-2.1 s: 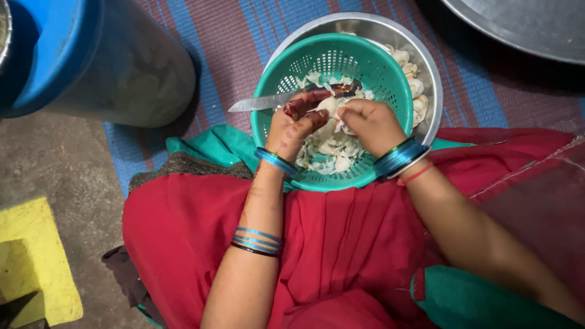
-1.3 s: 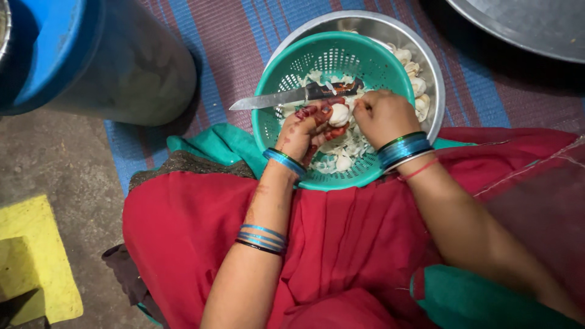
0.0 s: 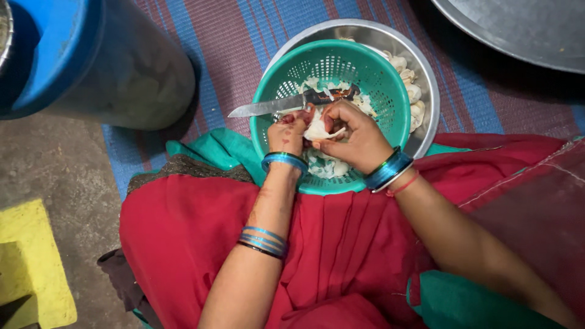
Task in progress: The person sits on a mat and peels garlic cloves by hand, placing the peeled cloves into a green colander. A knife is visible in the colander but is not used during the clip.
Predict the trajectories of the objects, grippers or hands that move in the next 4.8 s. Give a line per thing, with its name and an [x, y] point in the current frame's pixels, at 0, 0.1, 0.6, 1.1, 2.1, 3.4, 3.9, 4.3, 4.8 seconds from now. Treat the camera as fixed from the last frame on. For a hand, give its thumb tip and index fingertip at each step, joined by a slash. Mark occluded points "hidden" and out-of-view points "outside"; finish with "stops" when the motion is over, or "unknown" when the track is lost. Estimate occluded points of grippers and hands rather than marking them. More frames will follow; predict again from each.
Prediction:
white garlic bulb: [317, 129] [317, 129] [329, 120] [327, 117] [331, 116] [330, 121] [328, 127] [327, 131] [316, 130]
left hand: [308, 112]/[310, 118] [307, 106]/[312, 111] [320, 115]/[320, 120] [328, 111]/[332, 120] [324, 110]/[327, 116] [326, 124]/[321, 112] [320, 126]/[317, 120] [315, 107]/[328, 112] [303, 102]/[306, 128]
right hand: [316, 147]/[324, 126] [320, 142]/[326, 120] [324, 132]/[329, 111] [328, 132]/[328, 107] [330, 126]/[330, 98] [329, 133]/[332, 109] [327, 137]/[330, 115] [323, 142]/[326, 115] [323, 139]/[331, 110]

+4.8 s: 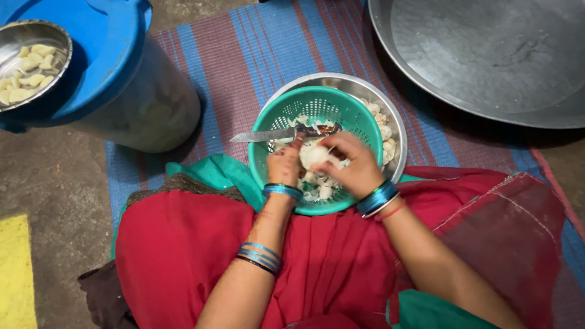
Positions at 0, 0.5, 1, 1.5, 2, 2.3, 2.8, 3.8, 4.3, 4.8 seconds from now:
white garlic bulb: [315, 156] [388, 145] stops
left hand: [299, 137]/[300, 159] [307, 177]/[316, 167] [308, 176]/[310, 165] [317, 170]/[308, 152] [318, 164]/[314, 153] [321, 169]/[321, 155] [325, 167]/[315, 148] [302, 148]/[316, 137] [306, 143]/[309, 155] [284, 133]/[309, 148]
right hand: [317, 167]/[325, 144] [385, 154]/[394, 138] [338, 156]/[337, 149] [327, 168]/[325, 163] [324, 171]/[329, 171] [336, 162]/[333, 171] [333, 165]/[333, 167] [333, 171]/[336, 143] [305, 175]/[305, 160] [318, 162]/[320, 153]

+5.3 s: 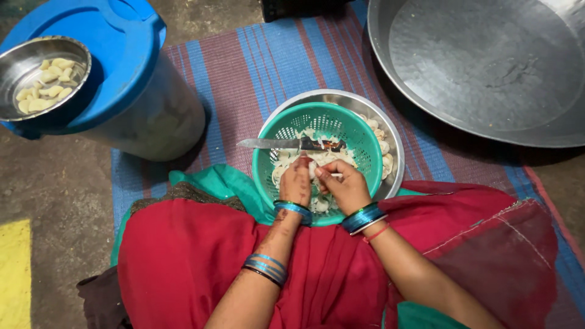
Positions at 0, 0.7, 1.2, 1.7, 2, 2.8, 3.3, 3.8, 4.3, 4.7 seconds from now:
white garlic bulb: [313, 169] [312, 168] [308, 173] [319, 165] [317, 168] [387, 163] hidden hidden hidden hidden
left hand: [305, 153]/[311, 159] [309, 158]/[311, 163] [300, 151]/[304, 171] [313, 163]/[315, 162] [308, 161]/[309, 163] [321, 203]/[316, 192] [329, 208]/[320, 195] [336, 183]/[322, 167] [331, 173]/[337, 170] [319, 165]/[328, 158]
right hand: [320, 171]/[321, 173] [319, 173]/[321, 177] [316, 176]/[321, 193] [327, 173]/[330, 179] [325, 176]/[328, 178] [388, 162]/[393, 170] [367, 160]/[367, 159] [339, 170]/[339, 169] [343, 169]/[347, 168] [335, 168]/[335, 166]

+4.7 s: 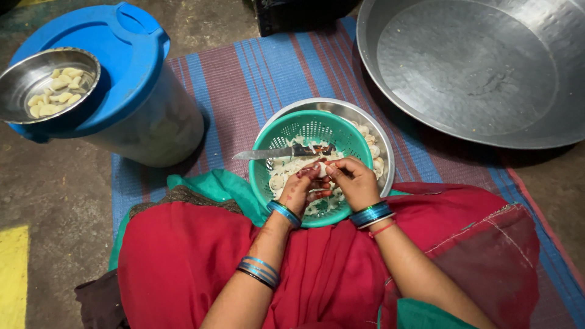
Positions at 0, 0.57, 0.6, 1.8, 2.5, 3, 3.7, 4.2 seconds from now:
left hand: [315, 168]/[323, 162] [308, 162]/[327, 182] [308, 162]/[328, 183] [312, 166]/[319, 180] [323, 168]/[317, 169] [293, 158]/[305, 174] [312, 163]/[312, 176] [295, 155]/[303, 172]
right hand: [330, 170]/[330, 169] [329, 172]/[332, 172] [329, 172]/[333, 172] [320, 178]/[323, 169] [332, 172]/[330, 175] [328, 174]/[324, 176] [327, 176]/[322, 183] [335, 172]/[332, 182]

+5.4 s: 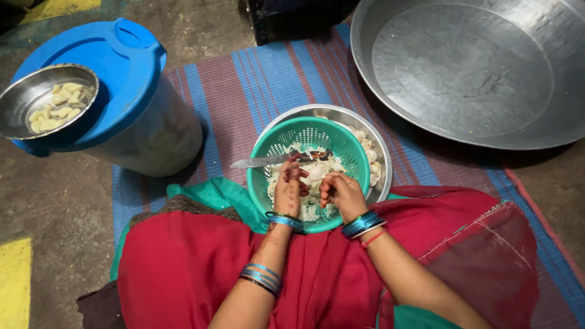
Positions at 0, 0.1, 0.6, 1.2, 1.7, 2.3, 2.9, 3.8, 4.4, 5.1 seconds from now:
white garlic bulb: [316, 173] [318, 172] [318, 174] [371, 162] [377, 168] stops
white garlic bulb: hidden hidden hidden hidden [305, 174] [299, 169] [322, 177] [314, 175] [311, 183] [312, 179]
left hand: [296, 165]/[300, 157] [309, 170]/[309, 161] [305, 166]/[308, 175] [326, 202]/[327, 185] [310, 173]/[311, 167] [303, 168]/[300, 158] [316, 170]/[326, 188] [305, 168]/[316, 169] [303, 165]/[307, 179] [308, 164]/[309, 181]
right hand: [331, 177]/[326, 187] [333, 176]/[328, 186] [337, 179]/[333, 181] [378, 156]/[376, 164] [382, 161]/[386, 167] [327, 176]/[324, 165] [325, 172]/[333, 178] [326, 179]/[326, 176] [310, 193]/[309, 170] [319, 184]/[312, 170]

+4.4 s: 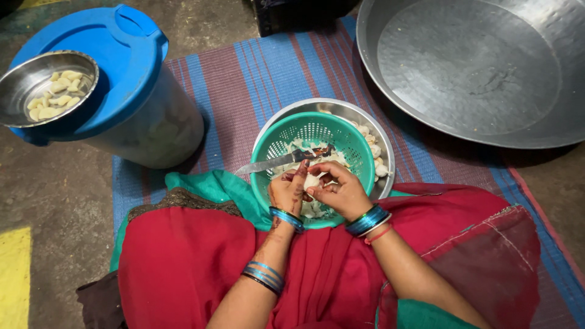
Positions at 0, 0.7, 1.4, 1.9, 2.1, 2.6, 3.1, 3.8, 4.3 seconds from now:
white garlic bulb: [312, 182] [313, 178] [305, 182] [319, 167] [326, 169] [330, 176] [322, 171] [317, 175] [313, 185]
left hand: [304, 163]/[308, 178] [309, 162]/[310, 180] [295, 163]/[300, 182] [311, 170]/[314, 163] [315, 174]/[321, 164] [326, 177]/[328, 168] [309, 167]/[312, 167] [318, 167]/[317, 173] [312, 171]/[310, 182]
right hand: [311, 192]/[310, 169] [320, 182]/[313, 168] [308, 191]/[307, 177] [328, 173]/[329, 159] [330, 173]/[321, 159] [340, 162]/[329, 165] [326, 170]/[330, 158] [327, 175]/[321, 168] [318, 181]/[317, 188]

